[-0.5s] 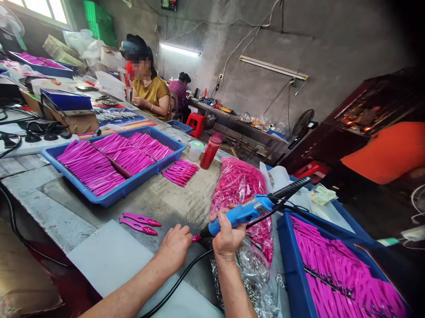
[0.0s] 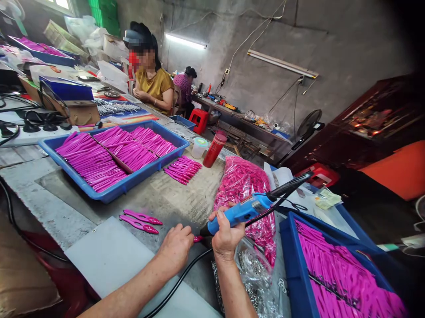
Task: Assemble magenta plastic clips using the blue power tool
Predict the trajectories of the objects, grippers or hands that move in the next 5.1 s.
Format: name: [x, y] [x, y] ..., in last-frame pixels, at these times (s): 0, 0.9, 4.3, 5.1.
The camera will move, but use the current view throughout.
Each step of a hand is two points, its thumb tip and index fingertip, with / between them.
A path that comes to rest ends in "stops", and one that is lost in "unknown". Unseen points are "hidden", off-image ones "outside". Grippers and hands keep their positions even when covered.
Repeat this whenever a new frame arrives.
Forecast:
blue power tool: [239, 214] [217, 191] [276, 252] [275, 254]
magenta plastic clip: [193, 239] [194, 238] hidden [146, 236]
left hand: [189, 240]/[189, 247] [188, 239]/[190, 247] [183, 213]/[183, 218] [190, 215]/[196, 218]
right hand: [221, 211]/[230, 208] [200, 204]/[207, 202] [258, 246]/[258, 240] [261, 246]/[260, 241]

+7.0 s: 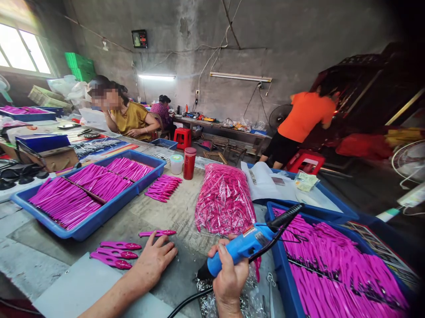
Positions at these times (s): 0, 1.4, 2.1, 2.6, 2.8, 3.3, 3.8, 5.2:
magenta plastic clip: [157, 233] [156, 233] [163, 233] [166, 234] [169, 235] stops
left hand: [170, 256]/[176, 255] [179, 252]/[186, 249] [160, 234]/[163, 237] [167, 234]/[165, 238] [169, 235]/[167, 240] stops

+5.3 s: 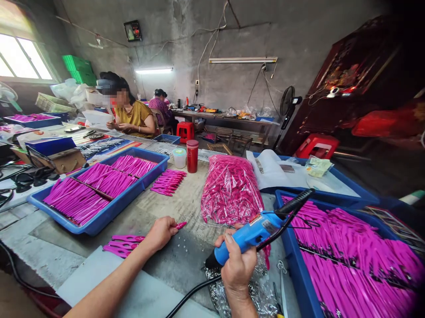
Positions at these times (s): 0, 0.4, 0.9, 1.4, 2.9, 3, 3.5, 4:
blue power tool: [248, 236] [249, 236] [237, 222] [204, 198] [191, 197] [196, 201] [228, 219] [231, 224]
magenta plastic clip: [177, 227] [177, 228] [178, 229] [180, 229] [180, 229] [182, 229] [180, 245] [181, 248]
left hand: [175, 230]/[176, 231] [175, 231]/[177, 233] [176, 232]/[176, 234] [177, 232]/[178, 237] [176, 231]/[180, 237] [176, 231]/[180, 236] [177, 245]/[177, 252] [177, 249]/[177, 256]
right hand: [229, 233]/[237, 229] [229, 234]/[238, 229] [215, 222]/[226, 217] [187, 201]/[198, 196] [176, 204]/[186, 198] [180, 206]/[190, 198] [206, 220]/[217, 212] [208, 225]/[220, 216]

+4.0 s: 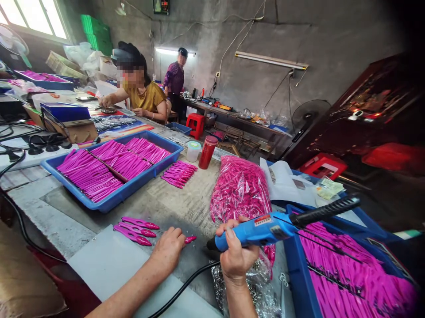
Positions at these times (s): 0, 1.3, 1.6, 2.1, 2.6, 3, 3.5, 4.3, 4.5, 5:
right hand: [230, 228]/[241, 221] [226, 229]/[236, 223] [227, 230]/[237, 224] [223, 230]/[233, 222] [225, 232]/[235, 224] [227, 234]/[236, 228] [229, 235]/[239, 228] [230, 236]/[240, 229] [231, 236]/[240, 229] [223, 228]/[233, 222]

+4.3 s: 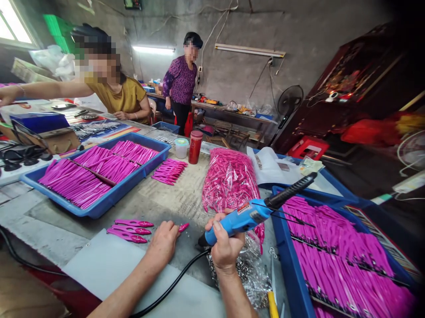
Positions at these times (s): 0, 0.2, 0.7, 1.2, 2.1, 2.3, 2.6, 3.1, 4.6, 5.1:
blue power tool: [238, 220] [238, 220] [231, 213] [205, 195] [202, 194] [199, 192] [185, 182] [219, 205] hidden hidden
magenta plastic clip: hidden hidden hidden hidden hidden hidden hidden hidden [165, 184] [166, 194]
left hand: [177, 231]/[176, 238] [177, 231]/[176, 239] [178, 231]/[177, 239] [178, 232]/[179, 240] [178, 233]/[180, 240] [178, 233]/[180, 240] [177, 233]/[182, 239] [177, 233]/[179, 236] [163, 183]/[165, 185] [166, 193]/[166, 196]
right hand: [217, 220]/[226, 213] [217, 221]/[226, 213] [210, 215]/[220, 208] [189, 200]/[198, 194] [186, 200]/[196, 194] [183, 200]/[191, 195] [173, 197]/[179, 193] [198, 205]/[210, 200] unknown

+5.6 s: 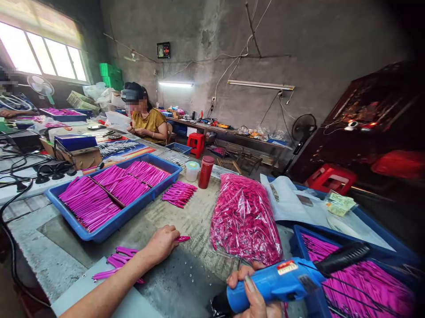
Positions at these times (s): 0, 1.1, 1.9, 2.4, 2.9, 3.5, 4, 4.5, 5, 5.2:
blue power tool: hidden [273, 282] [263, 281] [266, 281] [266, 281] [259, 277] [233, 241] [217, 230] stops
magenta plastic clip: [179, 239] [183, 261] [185, 261] [184, 259] [184, 260] [185, 261] stops
left hand: [179, 240]/[178, 245] [179, 265]/[178, 270] [180, 267]/[179, 270] [181, 264]/[181, 267] [180, 266]/[180, 270] [180, 267]/[180, 272] [181, 267]/[182, 273] stops

